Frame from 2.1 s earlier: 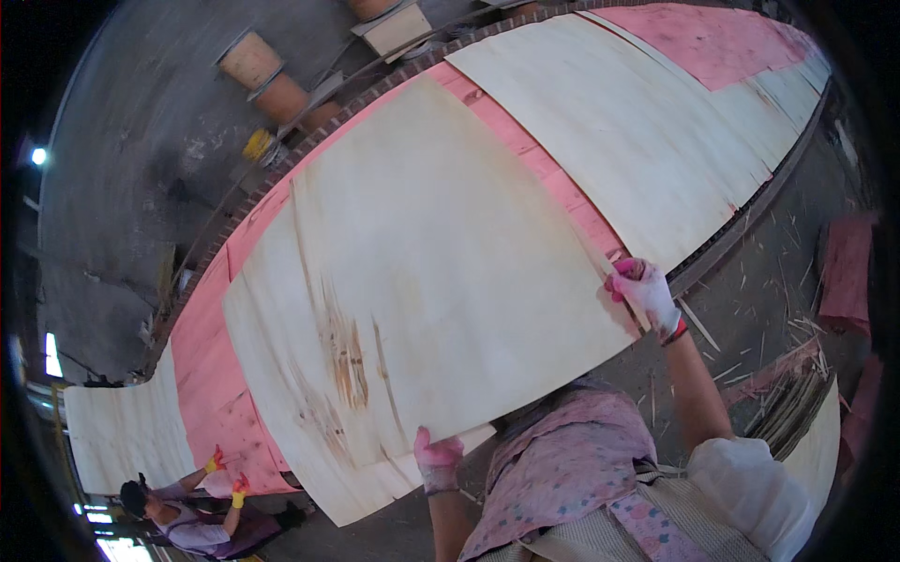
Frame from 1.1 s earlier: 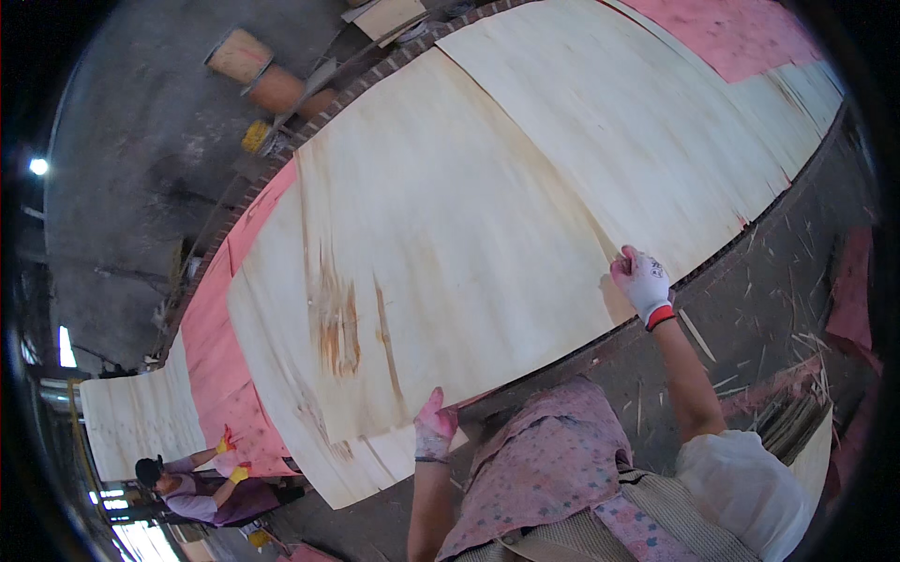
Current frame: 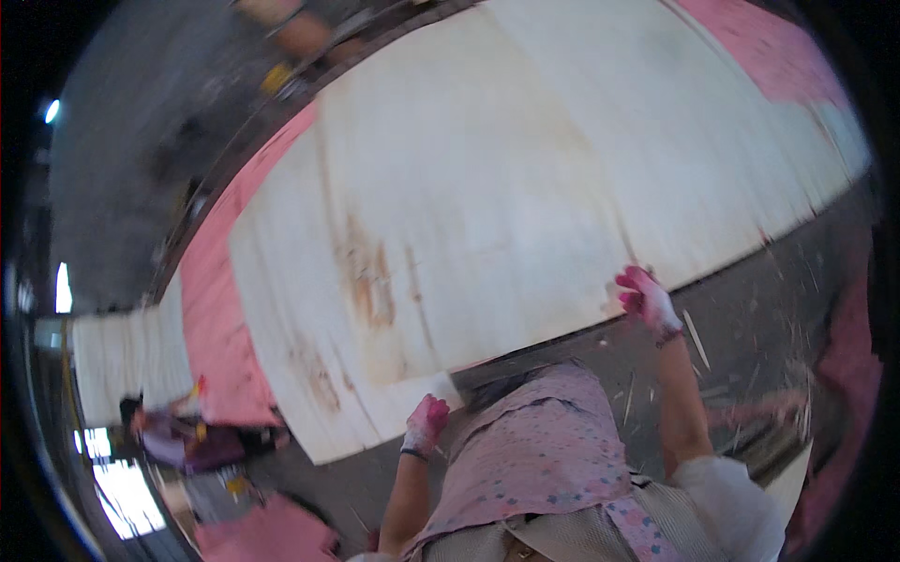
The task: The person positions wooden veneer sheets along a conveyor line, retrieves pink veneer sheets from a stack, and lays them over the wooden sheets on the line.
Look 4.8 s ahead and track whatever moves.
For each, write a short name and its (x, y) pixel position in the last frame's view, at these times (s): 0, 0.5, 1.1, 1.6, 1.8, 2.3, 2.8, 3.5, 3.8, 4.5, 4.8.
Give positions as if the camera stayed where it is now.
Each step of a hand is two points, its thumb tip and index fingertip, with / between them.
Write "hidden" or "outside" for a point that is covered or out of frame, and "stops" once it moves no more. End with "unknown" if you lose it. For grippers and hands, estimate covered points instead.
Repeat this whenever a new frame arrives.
pale veneer sheet with brown knots: (295, 323) (295, 323) (284, 352) (286, 352) (284, 353) (259, 350) (234, 353) (262, 291) (273, 286) (284, 281) (289, 284)
dark flat-bladed knife: hidden hidden hidden (509, 421) (495, 417) hidden hidden (360, 398) (379, 390) (392, 392) (401, 384)
left hand: (425, 397)/(436, 397) (410, 442)/(418, 442) (353, 449)/(363, 448) (330, 450)/(347, 448) (326, 459)/(335, 454) (268, 452)/(262, 446) (191, 461)/(171, 451) (245, 380)/(246, 376) (250, 382)/(254, 380) (244, 374)/(247, 372) (245, 376)/(248, 375)
right hand: (636, 271)/(629, 271) (500, 378)/(504, 368) (459, 412)/(469, 409) (476, 387)/(498, 375) (468, 386)/(483, 382) (443, 402)/(457, 400) (373, 431)/(385, 428) (340, 362)/(350, 355) (362, 353)/(373, 347) (374, 354)/(384, 350) (374, 358)/(388, 350)

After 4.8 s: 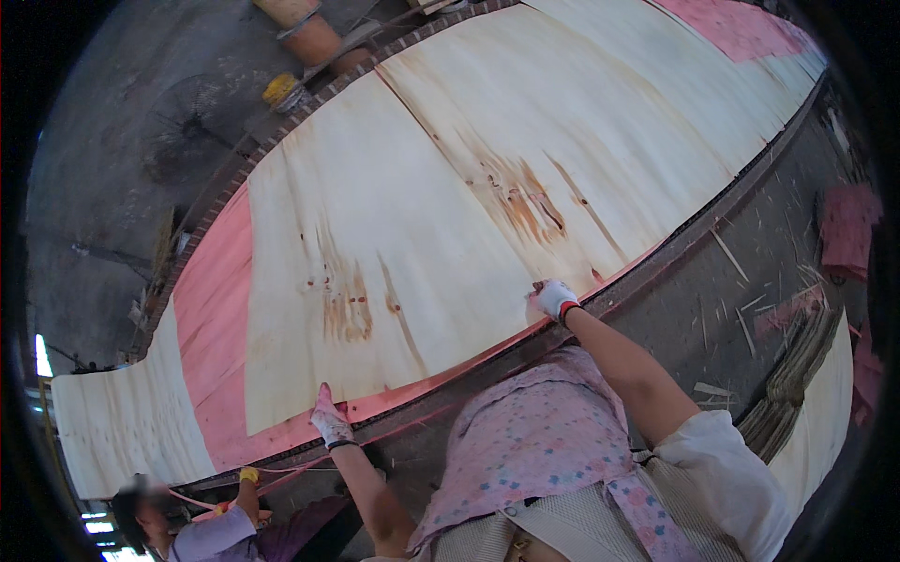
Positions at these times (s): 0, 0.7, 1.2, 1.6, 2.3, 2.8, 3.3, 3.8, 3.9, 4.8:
pale veneer sheet with brown knots: (373, 253) (360, 254) (372, 258) (373, 264) (388, 250) (390, 241) (382, 218) stops
dark flat-bladed knife: (565, 318) (571, 299) hidden hidden (543, 363) hidden hidden hidden hidden hidden
left hand: (322, 384)/(323, 386) (321, 372)/(317, 372) (361, 382)/(349, 395) (422, 390)/(393, 380) (426, 380)/(403, 376) (471, 341)/(445, 322) (546, 314)/(526, 293) (520, 298)/(509, 290) (590, 255)/(574, 264) (696, 202)/(692, 185)
right hand: (530, 296)/(536, 289) (524, 301)/(527, 299) (503, 342)/(503, 338) (499, 361)/(500, 345) (493, 380)/(498, 338) (509, 364)/(508, 351) (645, 364)/(646, 356) (693, 327)/(692, 326) (709, 315)/(707, 315) (721, 191)/(719, 190)

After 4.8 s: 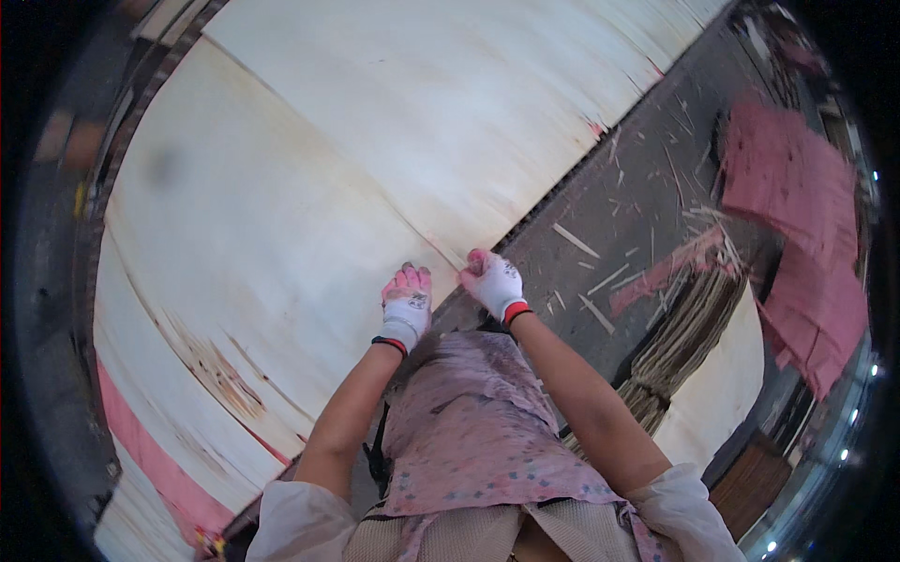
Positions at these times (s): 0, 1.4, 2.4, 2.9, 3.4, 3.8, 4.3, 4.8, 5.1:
thin pale wood sliver: (439, 251) (456, 254) (464, 280) (466, 339) (468, 400) (452, 452) (391, 469) (330, 439) (319, 423)
left hand: (421, 304)/(419, 270) (433, 263)/(433, 241) (425, 246)/(407, 222) (459, 345)/(457, 338) (456, 408)/(451, 399) (435, 459)/(435, 448) (366, 464)/(356, 440) (289, 455)/(274, 438) (282, 452)/(273, 434)
right hand: (467, 276)/(474, 262) (476, 262)/(481, 260) (493, 307)/(494, 309) (477, 330)/(477, 328) (482, 400)/(486, 394) (468, 459)/(470, 452) (410, 476)/(414, 471) (344, 448)/(348, 446) (326, 429)/(329, 428)

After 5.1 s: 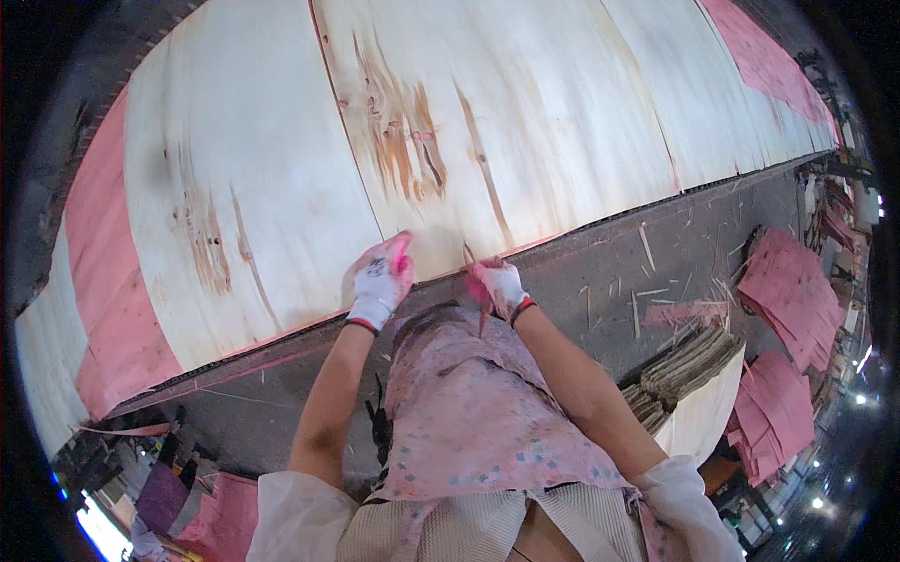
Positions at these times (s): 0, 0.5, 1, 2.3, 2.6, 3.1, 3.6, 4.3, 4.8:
pink veneer sheet with dark knots: (780, 299) (780, 299) (780, 299) (780, 299) (780, 299) (780, 299) (780, 299) (780, 299) (796, 288)
left hand: (403, 267)/(404, 238) (447, 254)/(454, 239) (419, 256)/(423, 244) (631, 232)/(621, 230) (700, 231)/(695, 222) (723, 204)/(717, 204) (721, 198)/(716, 201) (780, 260)/(775, 257) (789, 250)/(784, 249)
right hand: (475, 266)/(473, 268) (497, 260)/(494, 260) (586, 329)/(583, 329) (641, 354)/(638, 356) (650, 340)/(646, 342) (656, 326)/(654, 327) (735, 296)/(730, 298) (731, 324)/(727, 322) (785, 324)/(782, 325)

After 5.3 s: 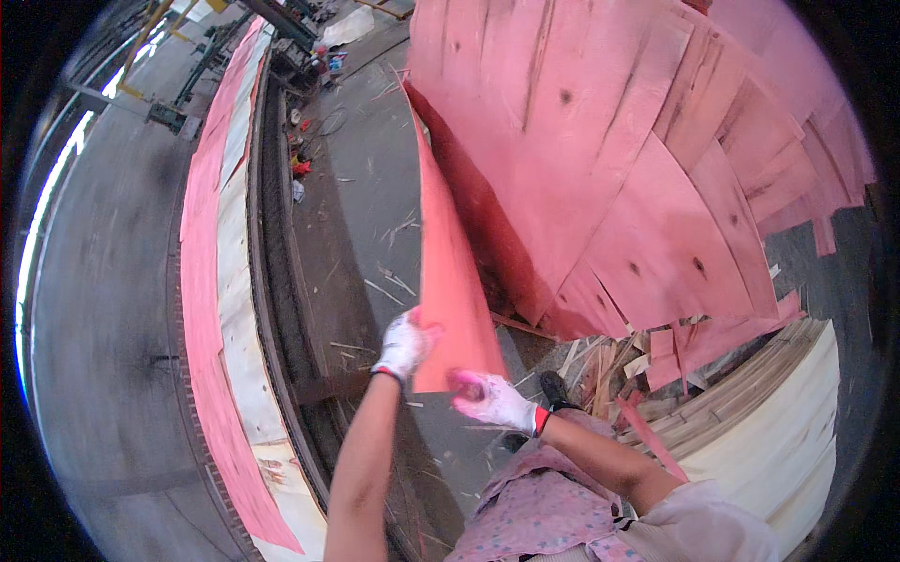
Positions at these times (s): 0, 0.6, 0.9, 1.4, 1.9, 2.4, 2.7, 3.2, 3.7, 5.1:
pink veneer sheet with dark knots: (453, 274) (435, 314) (436, 407) (386, 525) outside outside outside outside outside outside
dark flat-bladed knife: hidden (451, 338) (408, 427) outside outside outside outside outside outside (350, 561)
left hand: (440, 330)/(430, 311) (392, 516)/(382, 495) outside/(397, 556) outside outside outside outside outside outside outside
right hand: (458, 400)/(458, 382) (462, 280)/(449, 300) (425, 365)/(417, 359) outside outside outside outside outside outside/(311, 559) (324, 555)/(330, 554)

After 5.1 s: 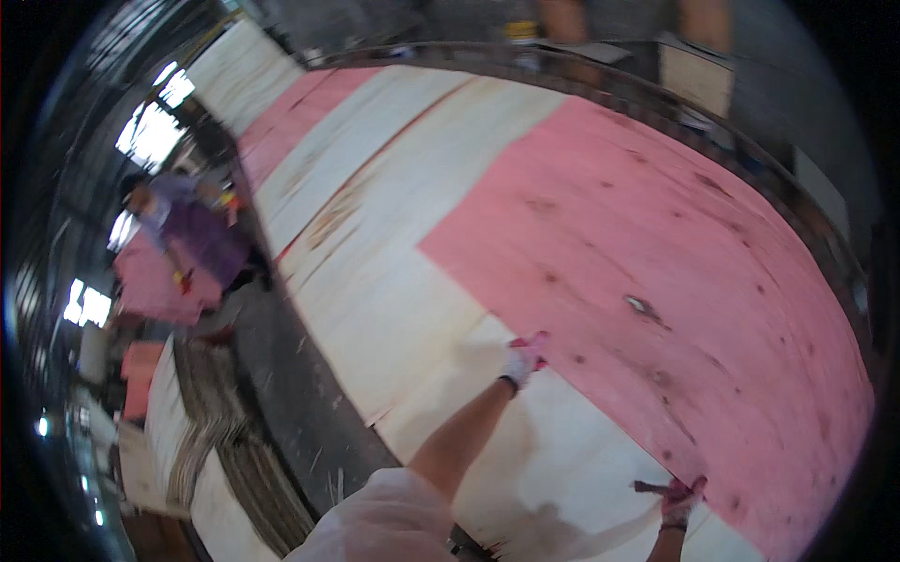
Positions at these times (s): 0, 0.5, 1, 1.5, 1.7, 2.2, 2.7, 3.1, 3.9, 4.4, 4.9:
pink veneer sheet with dark knots: (640, 274) (623, 284) (621, 284) (624, 286) (624, 287) (637, 291) (643, 291) (647, 289) (643, 285) (652, 294) (658, 298)
dark flat-bladed knife: (661, 489) (667, 487) (669, 486) (669, 487) (669, 488) (673, 494) (658, 494) (652, 494) (648, 488) (652, 531) outside
left hand: (546, 335)/(552, 341) (554, 328)/(543, 338) (550, 330)/(545, 337) (552, 329)/(548, 338) (553, 330)/(547, 337) (563, 328)/(561, 339) (546, 331)/(540, 339) (542, 331)/(536, 341) (532, 336)/(521, 332) (562, 347)/(545, 354) (553, 481)/(551, 475)
right hand: (707, 481)/(698, 472) (712, 476)/(697, 469) (708, 473)/(692, 469) (706, 473)/(695, 468) (707, 475)/(695, 470) (715, 482)/(704, 478) (707, 481)/(699, 476) (704, 482)/(695, 477) (700, 473)/(690, 470) (693, 486)/(683, 490) outside

